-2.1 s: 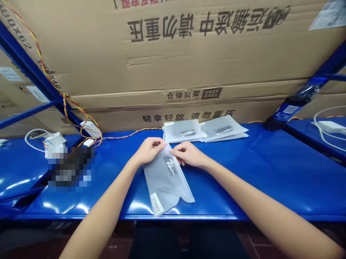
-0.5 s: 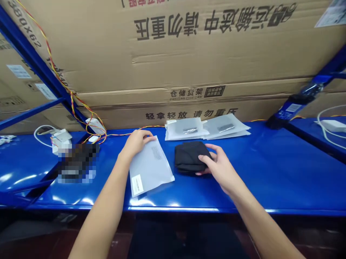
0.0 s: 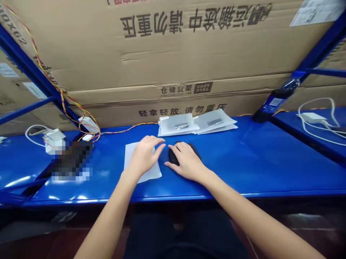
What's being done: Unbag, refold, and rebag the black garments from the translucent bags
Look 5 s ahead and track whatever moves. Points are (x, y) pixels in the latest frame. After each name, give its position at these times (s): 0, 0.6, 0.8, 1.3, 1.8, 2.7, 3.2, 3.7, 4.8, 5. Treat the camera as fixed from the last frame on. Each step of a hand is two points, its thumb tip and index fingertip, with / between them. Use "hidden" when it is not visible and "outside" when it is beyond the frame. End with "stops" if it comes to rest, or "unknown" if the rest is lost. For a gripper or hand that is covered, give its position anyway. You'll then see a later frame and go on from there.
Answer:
translucent zip bag: (142, 162) (121, 159) stops
black garment: (183, 155) (203, 158) (196, 158) (192, 157) (194, 172) (191, 178) (189, 175) (192, 171) (194, 166) (194, 166)
left hand: (162, 145)/(164, 143) (186, 163)/(186, 153) (179, 163)/(179, 153) (163, 155)/(160, 155) (165, 196)/(166, 197) (176, 140)/(172, 145) (174, 143)/(171, 143) (175, 141)/(172, 141) (158, 158)/(159, 155) (169, 165)/(176, 161)
right hand: (166, 164)/(167, 148) (220, 153)/(219, 144) (205, 158)/(205, 146) (220, 147)/(222, 145) (251, 190)/(243, 185) (216, 136)/(212, 140) (207, 141)/(208, 140) (219, 139)/(216, 138) (226, 162)/(228, 157) (221, 163)/(226, 161)

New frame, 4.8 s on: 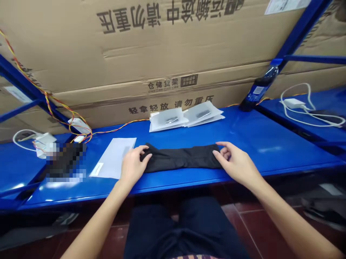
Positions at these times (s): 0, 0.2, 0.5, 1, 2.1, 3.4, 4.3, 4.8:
translucent zip bag: (113, 158) (113, 158) (113, 158) (113, 158) (112, 156) (140, 156) (154, 149) (159, 153)
black garment: (183, 158) (182, 157) (186, 155) (174, 161) (166, 161) (229, 161) (176, 160) (155, 159)
left hand: (149, 152)/(149, 149) (158, 158)/(165, 153) (173, 175)/(177, 166) (163, 178)/(169, 176) (130, 158)/(126, 154) (139, 167)/(150, 164) (145, 162)/(166, 155) (140, 177)/(149, 169)
right hand: (212, 150)/(214, 146) (207, 152)/(213, 150) (218, 139)/(221, 136) (185, 156)/(186, 152) (159, 183)/(159, 153) (215, 159)/(222, 148) unknown

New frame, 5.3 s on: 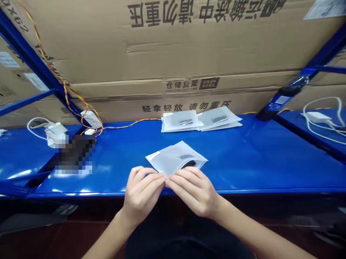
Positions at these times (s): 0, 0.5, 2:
translucent zip bag: (176, 159) (167, 160) (145, 124)
left hand: (163, 178)/(169, 179) (141, 176)/(147, 180) (179, 163)/(181, 146)
right hand: (174, 186)/(164, 185) (199, 160)/(196, 155) (186, 166)/(181, 143)

